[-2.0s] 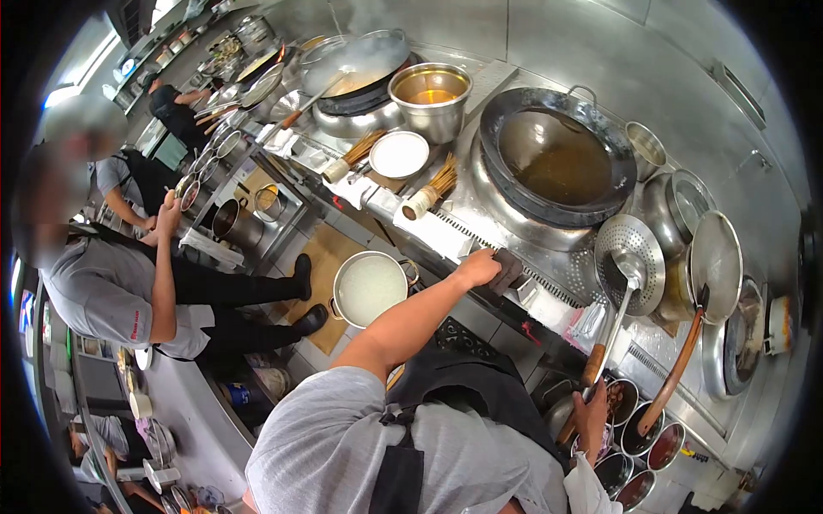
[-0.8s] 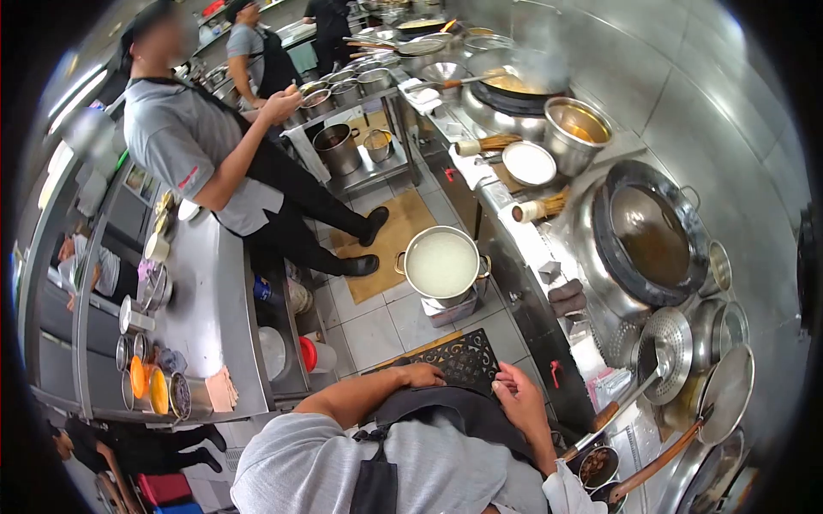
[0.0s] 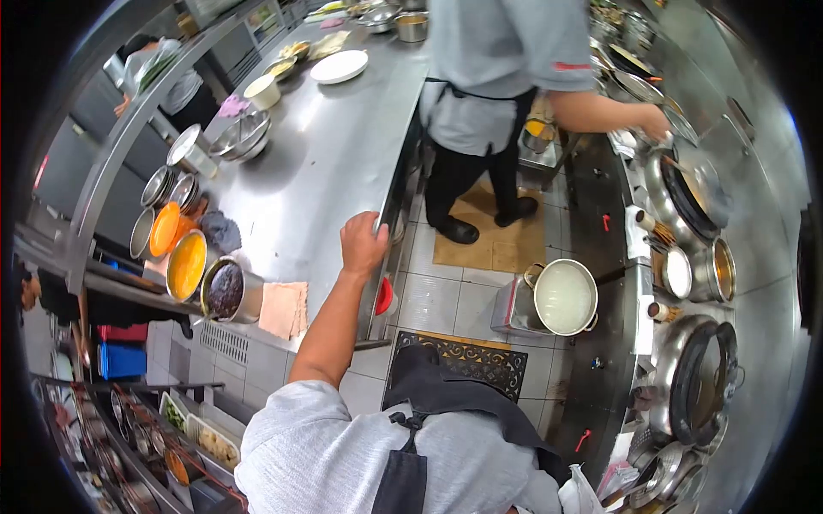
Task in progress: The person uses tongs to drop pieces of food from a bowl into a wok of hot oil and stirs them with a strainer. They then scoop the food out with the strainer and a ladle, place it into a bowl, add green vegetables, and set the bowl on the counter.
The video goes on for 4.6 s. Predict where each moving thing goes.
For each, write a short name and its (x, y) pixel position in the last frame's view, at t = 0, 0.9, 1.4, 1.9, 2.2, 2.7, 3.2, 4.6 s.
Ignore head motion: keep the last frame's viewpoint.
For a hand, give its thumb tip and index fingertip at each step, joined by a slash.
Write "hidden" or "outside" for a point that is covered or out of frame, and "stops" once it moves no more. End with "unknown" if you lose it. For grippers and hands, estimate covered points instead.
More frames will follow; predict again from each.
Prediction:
right hand: (517, 422)/(519, 421) (500, 381)/(502, 380) (502, 384)/(502, 384) (501, 382)/(502, 383) (501, 382)/(502, 381) (502, 383)/(503, 381) (503, 385)/(504, 382) (505, 390)/(506, 394)

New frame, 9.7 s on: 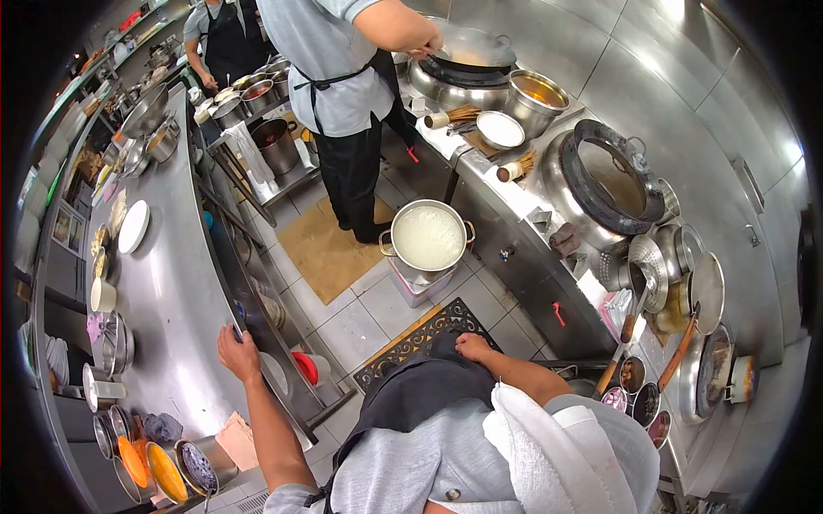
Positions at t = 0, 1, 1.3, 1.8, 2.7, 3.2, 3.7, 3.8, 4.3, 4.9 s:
left hand: (244, 334)/(229, 325) (244, 335)/(229, 325) (244, 335)/(229, 326) (261, 336)/(253, 329) (281, 344)/(273, 338) stops

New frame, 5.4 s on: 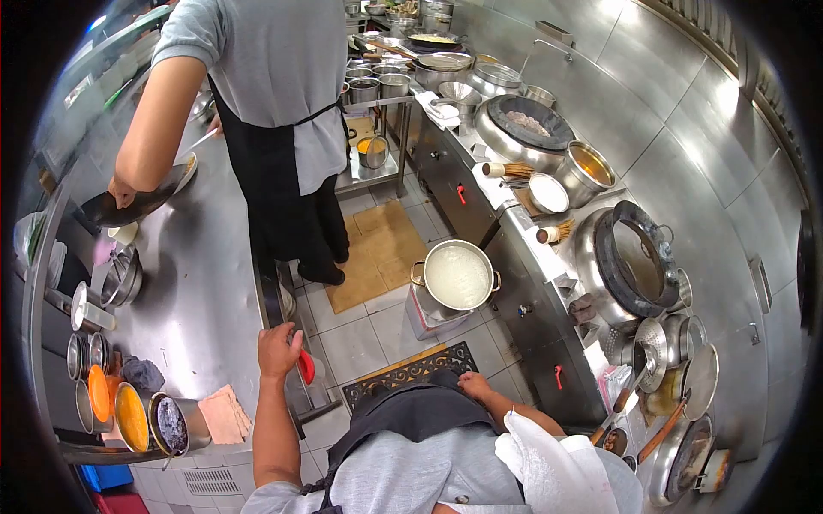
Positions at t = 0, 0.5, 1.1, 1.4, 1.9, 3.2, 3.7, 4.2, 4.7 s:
left hand: (300, 335)/(293, 327) (300, 335)/(293, 327) (299, 335)/(293, 327) (300, 336)/(293, 327) (301, 335)/(293, 327) (300, 334)/(293, 326) (301, 334)/(293, 327) (300, 334)/(294, 327) (379, 386)/(374, 378)
right hand: (456, 384)/(458, 381) (457, 384)/(459, 381) (456, 385)/(458, 382) (458, 385)/(459, 382) (457, 386)/(459, 382) (457, 383)/(458, 381) (458, 384)/(459, 384) (457, 384)/(459, 381) (467, 356)/(468, 354)

